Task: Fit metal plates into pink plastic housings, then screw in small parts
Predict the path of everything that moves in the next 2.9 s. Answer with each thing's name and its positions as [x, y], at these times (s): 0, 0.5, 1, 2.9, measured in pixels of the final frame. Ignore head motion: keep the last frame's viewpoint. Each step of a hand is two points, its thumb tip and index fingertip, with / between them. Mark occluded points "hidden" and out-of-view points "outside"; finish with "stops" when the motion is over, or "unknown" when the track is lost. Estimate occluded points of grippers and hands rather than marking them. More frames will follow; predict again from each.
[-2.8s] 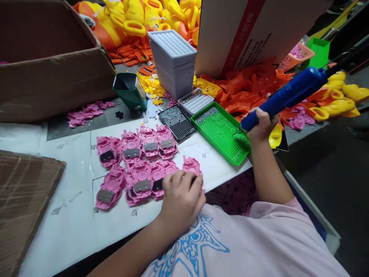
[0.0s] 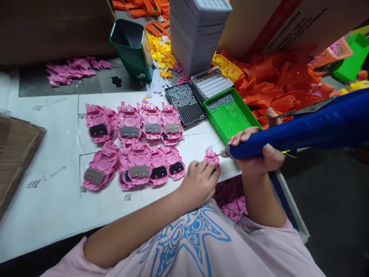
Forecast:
blue electric screwdriver: [300, 132] [290, 130] [294, 133] hidden
right hand: [265, 146]/[263, 131] [252, 146]/[245, 135] [232, 154]/[227, 143] unknown

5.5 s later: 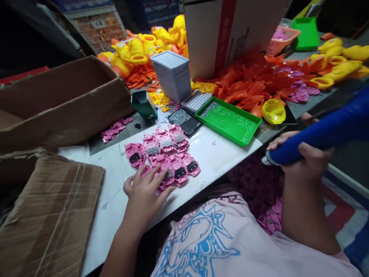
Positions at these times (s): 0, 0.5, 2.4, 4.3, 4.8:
blue electric screwdriver: [320, 135] [322, 60] [234, 100] [262, 85] [254, 92]
pink housing with gray plate: [163, 169] [195, 167] [225, 151] stops
left hand: [170, 184]/[167, 170] [203, 179]/[205, 168] [232, 157]/[229, 147] stops
right hand: [299, 146]/[303, 125] [280, 91]/[283, 87] [238, 100]/[234, 97] [255, 88]/[254, 94] unknown

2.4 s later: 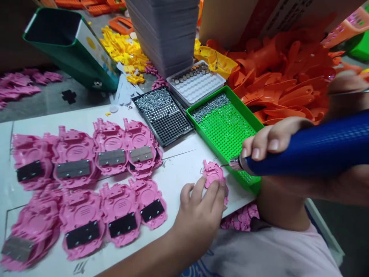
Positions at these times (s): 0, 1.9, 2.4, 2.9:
blue electric screwdriver: [311, 150] [347, 106] [341, 123] [330, 153]
right hand: [340, 168]/[314, 139] [327, 105]/[305, 113] unknown

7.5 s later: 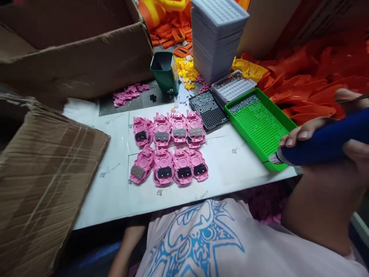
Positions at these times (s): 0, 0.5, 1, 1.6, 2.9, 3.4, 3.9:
blue electric screwdriver: [329, 141] [364, 107] outside outside outside outside [346, 118]
pink housing with black plate: [183, 166] [189, 158] [196, 155] [256, 158] [250, 160] [249, 159] [246, 160]

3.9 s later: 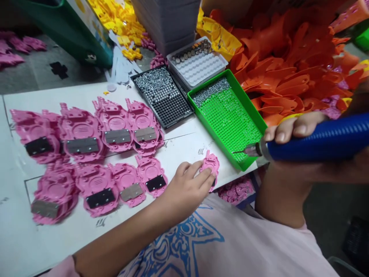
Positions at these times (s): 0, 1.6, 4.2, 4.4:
blue electric screwdriver: [320, 140] hidden [322, 119] [296, 150]

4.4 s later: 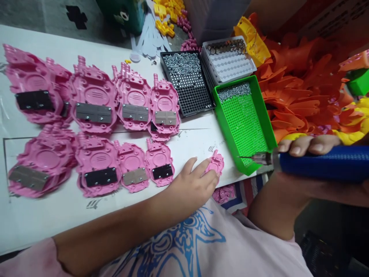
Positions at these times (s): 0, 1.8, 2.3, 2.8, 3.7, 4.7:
blue electric screwdriver: [326, 163] hidden outside outside outside outside
pink housing with black plate: [97, 165] [97, 163] [124, 179] [200, 159] [208, 163] [214, 164]
left hand: [209, 185]/[217, 178] [109, 200]/[116, 176] [118, 214]/[133, 199] [198, 183]/[204, 178] [202, 187]/[211, 178] [202, 193]/[221, 178]

